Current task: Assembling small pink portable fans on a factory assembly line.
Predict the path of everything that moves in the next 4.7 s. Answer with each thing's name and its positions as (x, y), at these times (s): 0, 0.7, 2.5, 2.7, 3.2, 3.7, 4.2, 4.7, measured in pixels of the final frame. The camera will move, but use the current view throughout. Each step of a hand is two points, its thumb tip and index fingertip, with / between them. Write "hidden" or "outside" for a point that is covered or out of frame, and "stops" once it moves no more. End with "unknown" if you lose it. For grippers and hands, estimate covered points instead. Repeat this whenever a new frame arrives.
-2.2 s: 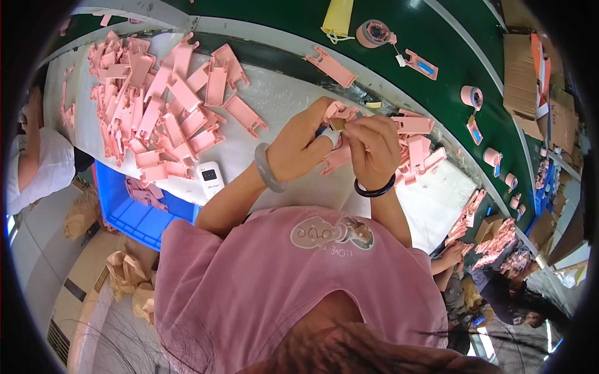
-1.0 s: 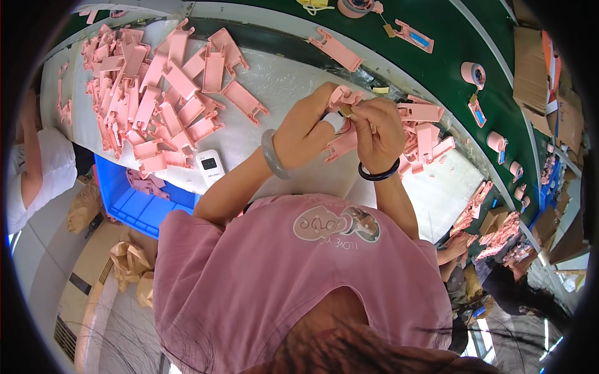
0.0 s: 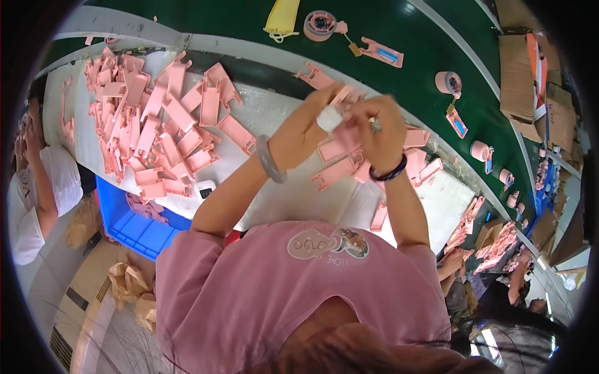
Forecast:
pink portable fan assembly: (381, 52) (364, 59) (327, 140) (333, 137) (352, 151) (353, 158) (354, 163) (351, 133)
left hand: (335, 115)/(340, 95) (323, 110)/(337, 100) (326, 132)/(337, 124) (324, 139)/(339, 117) (323, 160)/(348, 130) (327, 165)/(350, 135) (346, 162)/(356, 140) (329, 114)/(338, 109)
right hand: (362, 108)/(364, 106) (364, 69)/(372, 54) (353, 151)/(358, 148) (355, 146)/(361, 142) (351, 153)/(356, 151) (351, 153)/(356, 151) (353, 156)/(357, 154) (361, 128)/(367, 117)

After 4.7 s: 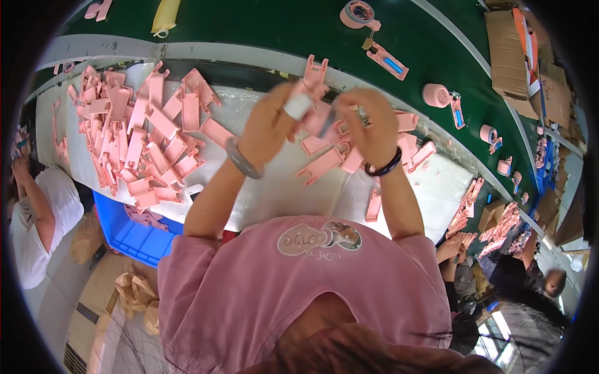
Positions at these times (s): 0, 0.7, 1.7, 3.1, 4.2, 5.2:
pink portable fan assembly: (387, 61) (360, 74) (295, 130) (310, 126) (323, 136) (326, 141)
left hand: (302, 98)/(313, 93) (344, 85)/(350, 80) (278, 155)/(299, 128) (291, 150)/(319, 115) (307, 158)/(331, 128) (331, 164)/(334, 133)
right hand: (341, 110)/(344, 97) (355, 80)/(369, 70) (341, 151)/(335, 151) (333, 147)/(335, 141) (329, 150)/(333, 147) (332, 151)/(336, 148)

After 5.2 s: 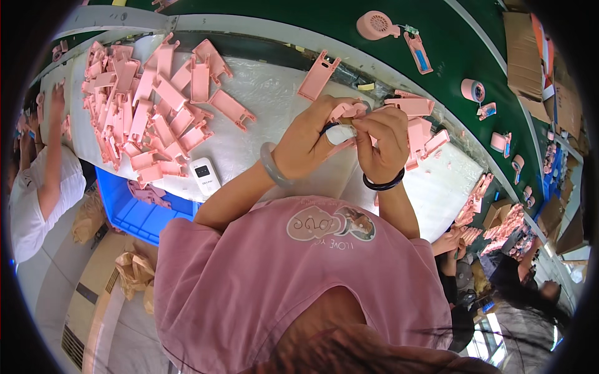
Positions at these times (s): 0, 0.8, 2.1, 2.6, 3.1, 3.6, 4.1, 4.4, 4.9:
pink portable fan assembly: (347, 112) (352, 119) outside (190, 1) stops
pink portable fan assembly: (416, 50) (416, 50) (387, 29) (342, 47) (313, 141) (322, 107) (335, 103) (342, 105) (345, 106)
left hand: (351, 138)/(355, 106) (355, 137)/(356, 102) outside (349, 49)/(353, 49) (280, 144)/(319, 133) (315, 122)/(329, 98) (315, 122)/(341, 99) (315, 126)/(340, 102) (324, 132)/(348, 102)
right hand: (352, 125)/(357, 121) (356, 134)/(355, 124) (386, 44)/(408, 30) (366, 82)/(375, 64) (337, 148)/(331, 139) (341, 124)/(344, 117) (351, 119)/(353, 115) stops

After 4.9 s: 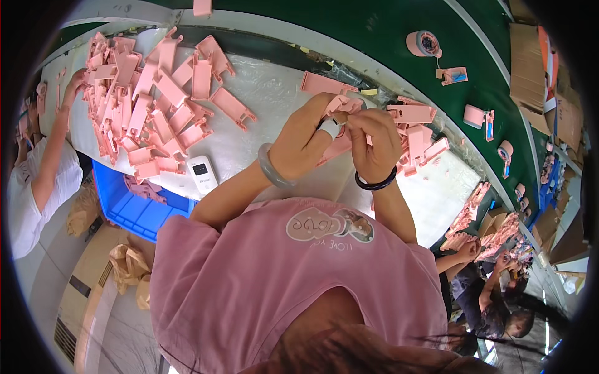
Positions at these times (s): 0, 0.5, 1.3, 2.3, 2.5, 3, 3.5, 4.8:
pink portable fan assembly: (343, 108) (344, 113) (347, 111) outside stops
pink portable fan assembly: (450, 73) (450, 73) (450, 73) (423, 42) (412, 61) (414, 182) (413, 321) (444, 324)
left hand: (320, 133)/(345, 103) (347, 134)/(351, 103) (352, 133)/(355, 101) (336, 42)/(343, 12) (361, 68)/(361, 36) (340, 130)/(359, 111) (366, 235)/(397, 230) (409, 255)/(430, 238)

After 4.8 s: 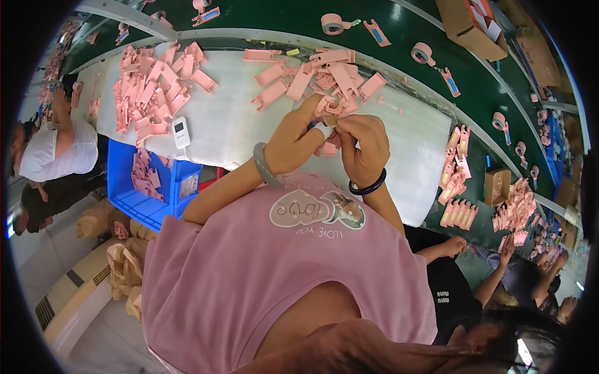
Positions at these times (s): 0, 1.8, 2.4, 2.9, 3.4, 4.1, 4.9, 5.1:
pink portable fan assembly: (329, 109) (318, 71) (308, 66) (300, 62) (295, 64) (293, 80) (255, 37) (228, 8)
left hand: (317, 130)/(335, 108) (328, 104)/(331, 88) (316, 96)/(315, 94) (313, 89)/(314, 90) (310, 87)/(311, 89) (310, 102)/(313, 99) (255, 55)/(263, 41) (227, 16)/(228, 8)
right hand: (339, 127)/(342, 123) (336, 106)/(337, 97) (324, 101)/(325, 93) (317, 95)/(318, 86) (317, 99)/(317, 89) (319, 113)/(317, 103) (312, 54)/(315, 46) (311, 29)/(316, 13)

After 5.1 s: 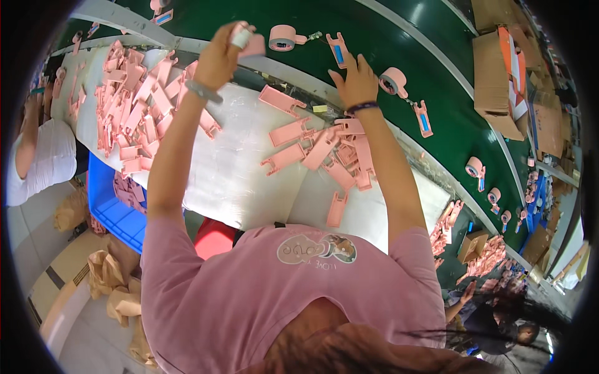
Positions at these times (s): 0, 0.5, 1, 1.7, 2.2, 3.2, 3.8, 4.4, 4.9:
pink portable fan assembly: (247, 39) (202, 13) (202, 13) (202, 13) hidden hidden hidden hidden hidden
pink portable fan assembly: (337, 50) (303, 81) (317, 178) (326, 157) (338, 175) (343, 184) (346, 188) (342, 180) (276, 30)
pink portable fan assembly: (420, 116) (420, 116) (420, 116) (420, 116) (420, 116) (420, 116) (420, 116) (420, 116) (357, 68)
left hand: (240, 39)/(243, 25) (309, 81)/(313, 81) (296, 188)/(309, 184) (325, 175)/(325, 164) (329, 190)/(339, 180) (320, 203)/(346, 182) (343, 209)/(350, 186) (340, 191)/(342, 180) (270, 34)/(266, 15)
right hand: (337, 71)/(349, 53) (309, 101)/(325, 76) (326, 177)/(322, 171) (335, 200)/(335, 194) (351, 194)/(358, 187) (351, 202)/(355, 201) (352, 200)/(357, 199) (345, 193)/(349, 190) (353, 83)/(365, 66)

